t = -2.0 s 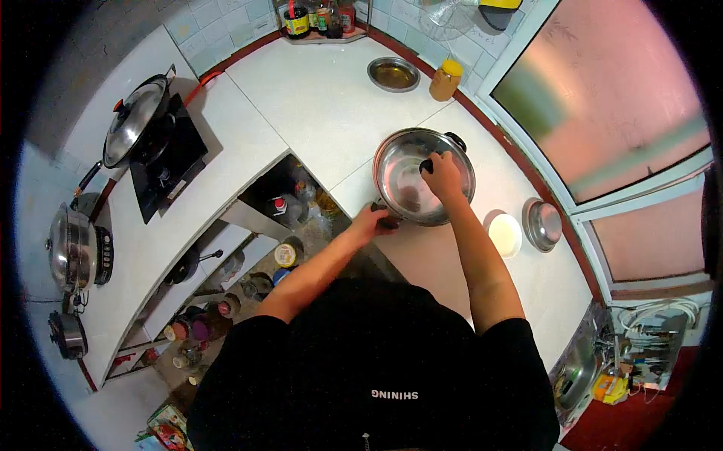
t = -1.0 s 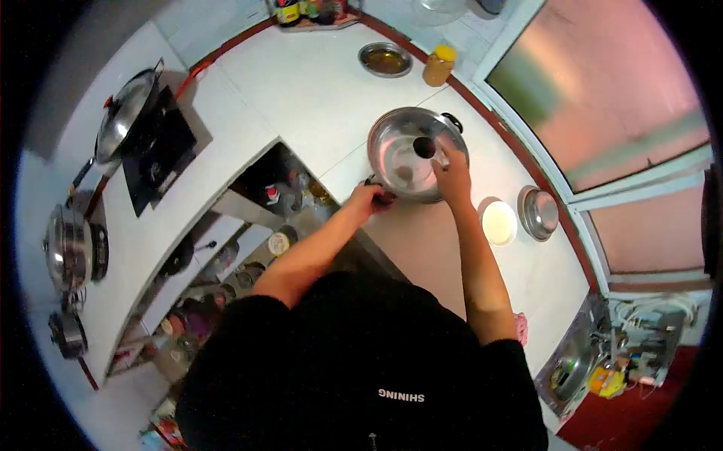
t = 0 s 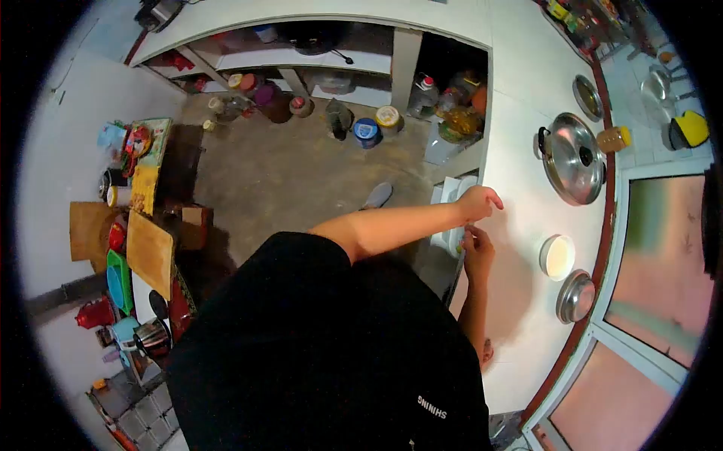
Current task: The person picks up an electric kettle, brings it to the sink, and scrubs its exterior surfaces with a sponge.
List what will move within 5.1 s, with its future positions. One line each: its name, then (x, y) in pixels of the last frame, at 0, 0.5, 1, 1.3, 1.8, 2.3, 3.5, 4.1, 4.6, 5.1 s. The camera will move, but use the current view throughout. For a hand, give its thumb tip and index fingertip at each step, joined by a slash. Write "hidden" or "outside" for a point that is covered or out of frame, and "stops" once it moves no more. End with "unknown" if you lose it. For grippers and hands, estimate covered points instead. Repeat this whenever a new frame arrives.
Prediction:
steel electric kettle with black handle: (338, 118) (338, 118) (338, 118) (338, 118) (340, 118) (322, 107) (383, 422) outside outside outside
left hand: (487, 213)/(498, 209) (415, 198)/(426, 171) (258, 145)/(261, 140) (250, 157)/(252, 155) (271, 150)/(273, 148) (269, 134)/(272, 132) (335, 432)/(354, 440) outside outside outside
right hand: (470, 232)/(468, 227) (404, 225)/(406, 222) (317, 180)/(321, 183) (314, 148)/(317, 150) (325, 122)/(333, 123) (320, 101)/(321, 104) outside/(348, 440) outside outside outside

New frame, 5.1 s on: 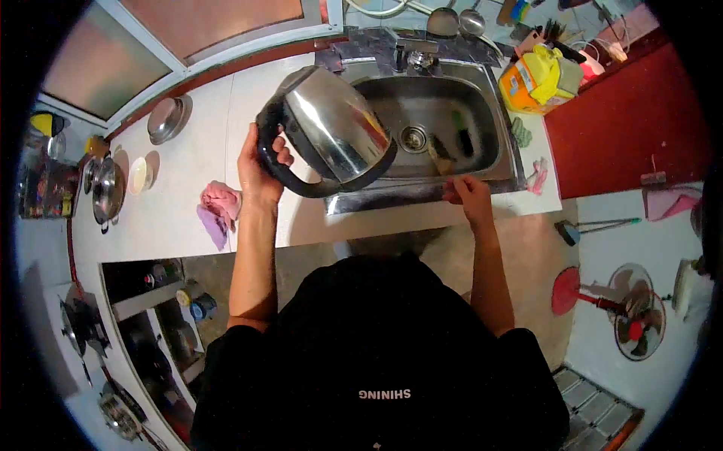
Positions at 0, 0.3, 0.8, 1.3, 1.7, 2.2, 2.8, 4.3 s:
steel electric kettle with black handle: (329, 131) (352, 127) (401, 119) (415, 108) (411, 106) (416, 106) (413, 116) (401, 121)
yellow and gray scrubbing sponge: (439, 156) (439, 156) (433, 141) (474, 123) (461, 98) (427, 63) (431, 64) (440, 67)
left hand: (251, 125)/(277, 126) (282, 126)/(306, 123) (358, 106)/(375, 110) (405, 104)/(406, 113) (400, 96)/(402, 108) (407, 81)/(409, 89) (404, 73)/(411, 80) (396, 97)/(393, 112)
right hand: (458, 178)/(450, 183) (467, 158)/(465, 156) (434, 160)/(429, 146) (485, 124)/(474, 112) (459, 89)/(454, 84) (434, 64)/(424, 46) (437, 64)/(426, 47) (435, 60)/(428, 39)

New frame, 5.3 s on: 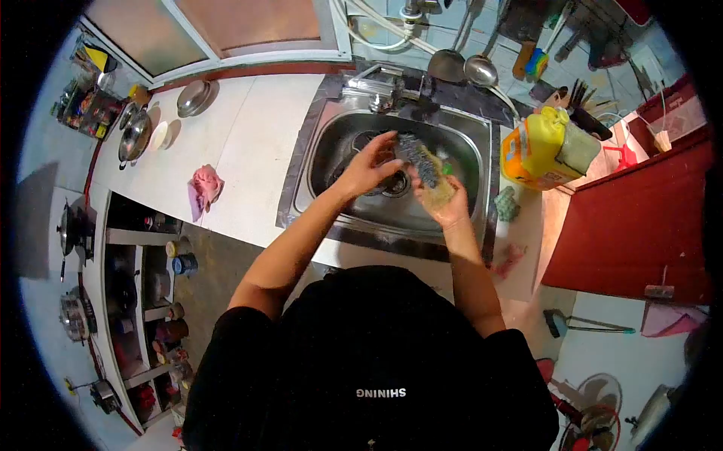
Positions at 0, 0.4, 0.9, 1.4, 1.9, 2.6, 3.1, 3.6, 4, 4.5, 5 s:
yellow and gray scrubbing sponge: (426, 171) (470, 180) (542, 146) (539, 146) (476, 179) (383, 144) (384, 140) (369, 155) (349, 143) (339, 160) (360, 156)
left hand: (396, 164)/(394, 140) (473, 150)/(479, 129) (540, 118)/(568, 119) (535, 115)/(562, 120) (383, 167)/(391, 152) (353, 177)/(342, 163) (352, 179)/(340, 166) (351, 179)/(340, 166) (351, 181)/(339, 169) stops
right hand: (446, 175)/(425, 163) (483, 172)/(476, 157) (558, 145)/(554, 133) (554, 144)/(553, 131) (490, 172)/(480, 162) (381, 153)/(381, 135) (385, 151)/(379, 138) (375, 168)/(365, 157) (351, 156)/(344, 146) (347, 174)/(335, 165) (368, 171)/(356, 159)

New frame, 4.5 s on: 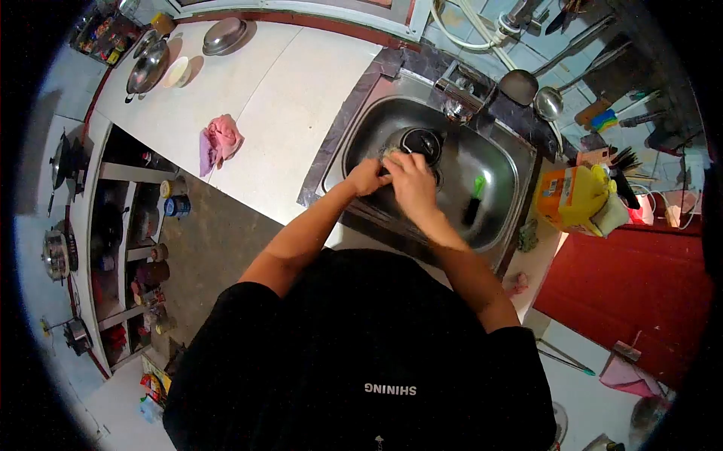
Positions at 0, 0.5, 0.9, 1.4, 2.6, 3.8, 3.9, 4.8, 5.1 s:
yellow and gray scrubbing sponge: (394, 157) (417, 159) (437, 126) (416, 130) (474, 148) hidden hidden (450, 141) (446, 159)
left hand: (394, 179)/(388, 159) (398, 176)/(386, 161) (397, 176)/(385, 162) (396, 176)/(385, 161) (400, 172)/(389, 158) (398, 173)/(388, 158) (399, 173)/(388, 157) (405, 150)/(396, 152) (403, 143)/(395, 151)
right hand: (398, 175)/(388, 161) (421, 177)/(413, 161) (433, 136)/(428, 122) (412, 136)/(406, 126) (445, 145)/(438, 140) (426, 135)/(422, 129) (429, 130)/(426, 128) (444, 139)/(450, 123) (443, 158)/(449, 145)

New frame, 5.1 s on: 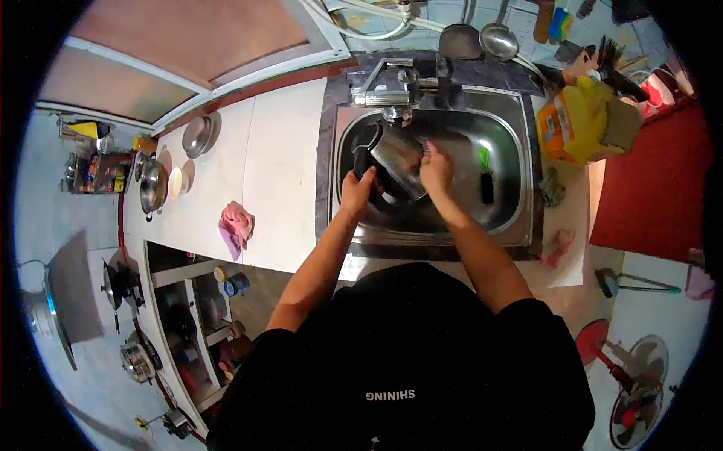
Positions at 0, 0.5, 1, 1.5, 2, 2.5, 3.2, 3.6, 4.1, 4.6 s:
yellow and gray scrubbing sponge: (427, 154) (409, 159) (406, 167) (399, 145) (395, 153) (408, 145) (402, 140) (409, 142) (387, 142) (430, 165)
left hand: (373, 165)/(371, 175) (374, 158)/(378, 171) (369, 158)/(368, 169) (378, 177)/(372, 177) (379, 176)/(374, 173) (374, 176)/(369, 177) (379, 188)/(374, 184) (379, 190)/(373, 182) (376, 179)/(368, 177) (366, 168)/(365, 171)
right hand: (423, 155)/(424, 139) (404, 172)/(397, 152) (406, 179)/(391, 167) (400, 154)/(395, 136) (394, 163)/(385, 145) (408, 152)/(406, 134) (403, 140)/(400, 130) (411, 143)/(410, 133) (394, 149)/(386, 134) (425, 171)/(432, 156)

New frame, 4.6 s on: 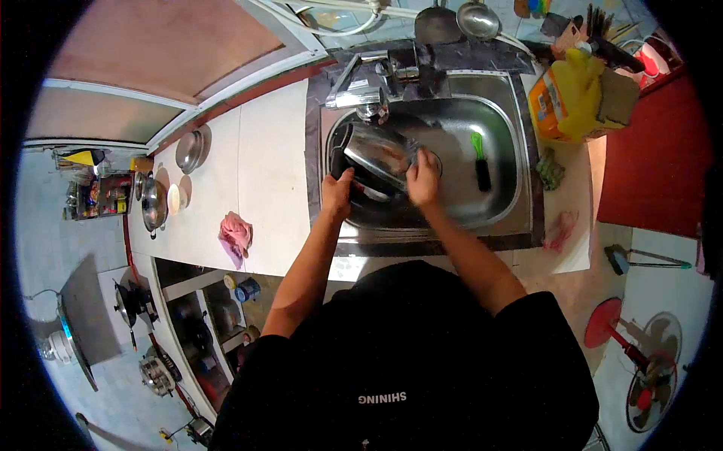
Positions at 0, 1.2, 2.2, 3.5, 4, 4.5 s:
steel electric kettle with black handle: (376, 160) (382, 159) (382, 158) (389, 165) (393, 177) (390, 171)
yellow and gray scrubbing sponge: (419, 158) (415, 175) (408, 176) (428, 163) (421, 160) (443, 159)
left hand: (352, 167)/(352, 171) (357, 150)/(360, 161) (338, 146)/(349, 158) (365, 168)/(356, 171) (372, 197)/(362, 179) (366, 204)/(365, 187)
right hand: (415, 164)/(421, 147) (388, 185)/(379, 173) (391, 186)/(379, 177) (418, 141)/(415, 137) (417, 148)/(410, 141) (430, 151)/(425, 143)

